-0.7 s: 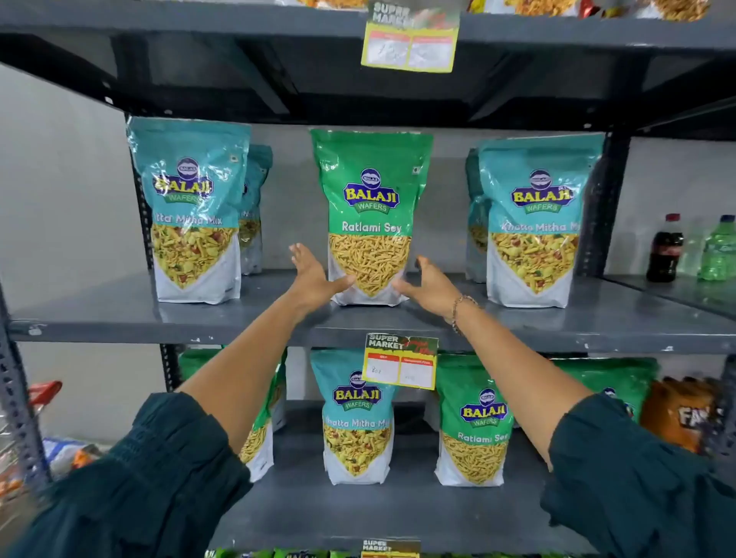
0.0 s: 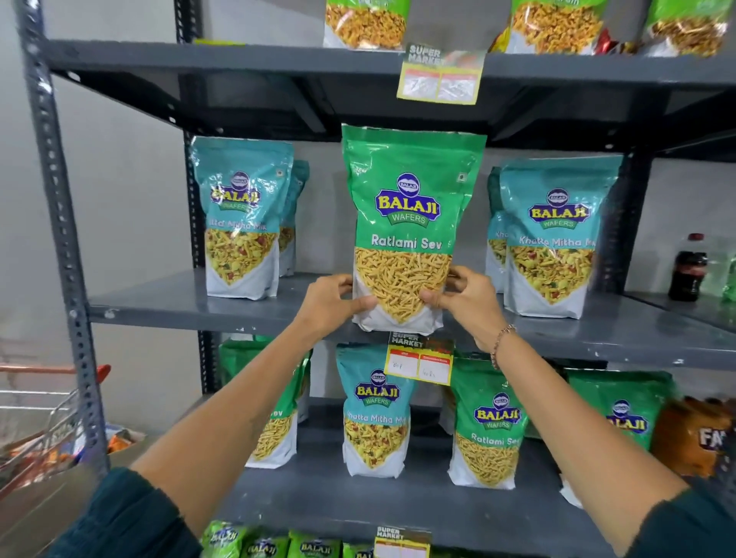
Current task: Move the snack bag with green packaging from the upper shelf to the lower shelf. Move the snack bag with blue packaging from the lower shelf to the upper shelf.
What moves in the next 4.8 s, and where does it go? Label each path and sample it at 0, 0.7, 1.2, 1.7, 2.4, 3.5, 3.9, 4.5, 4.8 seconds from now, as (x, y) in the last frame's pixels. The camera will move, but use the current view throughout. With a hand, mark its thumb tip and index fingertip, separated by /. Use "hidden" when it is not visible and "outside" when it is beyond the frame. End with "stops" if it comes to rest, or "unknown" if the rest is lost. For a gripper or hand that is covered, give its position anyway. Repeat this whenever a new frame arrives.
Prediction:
green Ratlami Sev snack bag: (406, 230) (371, 405) (322, 430) (303, 422) (301, 428) stops
blue Khatta Mitha Mix snack bag: (376, 411) (376, 411) (376, 411) (376, 411) (376, 411) (419, 449) (446, 486) (434, 290) (416, 220)
left hand: (379, 300)/(367, 283) (333, 499)/(321, 456) (298, 500)/(285, 475) (280, 482)/(268, 457) (373, 472)/(346, 444) (398, 508)/(385, 491) (413, 551)/(391, 530) (396, 368)/(374, 350) (384, 289)/(367, 280)
right hand: (418, 296)/(432, 273) (378, 496)/(401, 454) (330, 496)/(352, 466) (311, 479)/(330, 454) (384, 457)/(410, 442) (431, 518)/(454, 507) outside/(487, 538) (450, 367)/(478, 351) (428, 292)/(453, 278)

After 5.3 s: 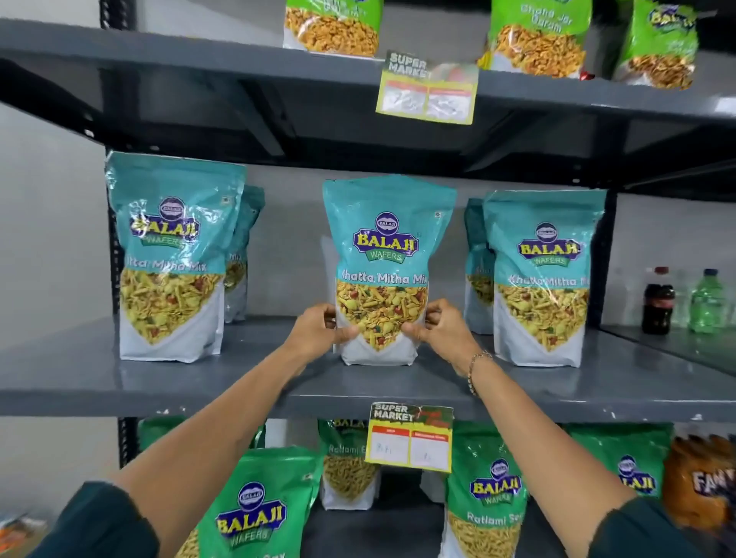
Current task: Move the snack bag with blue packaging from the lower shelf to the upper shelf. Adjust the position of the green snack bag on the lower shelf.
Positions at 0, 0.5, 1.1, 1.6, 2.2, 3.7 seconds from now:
green Ratlami Sev snack bag: (251, 535) (251, 535) (251, 535) (251, 535) (257, 518) (356, 485)
blue Khatta Mitha Mix snack bag: (383, 270) (380, 271) (376, 327) stops
left hand: (362, 329)/(350, 324) (361, 329)/(349, 328) (347, 328)/(354, 333) (264, 554)/(256, 546) outside (332, 549)/(305, 517)
right hand: (398, 327)/(418, 313) (395, 326)/(416, 315) (427, 334)/(423, 330) outside outside outside/(381, 533)

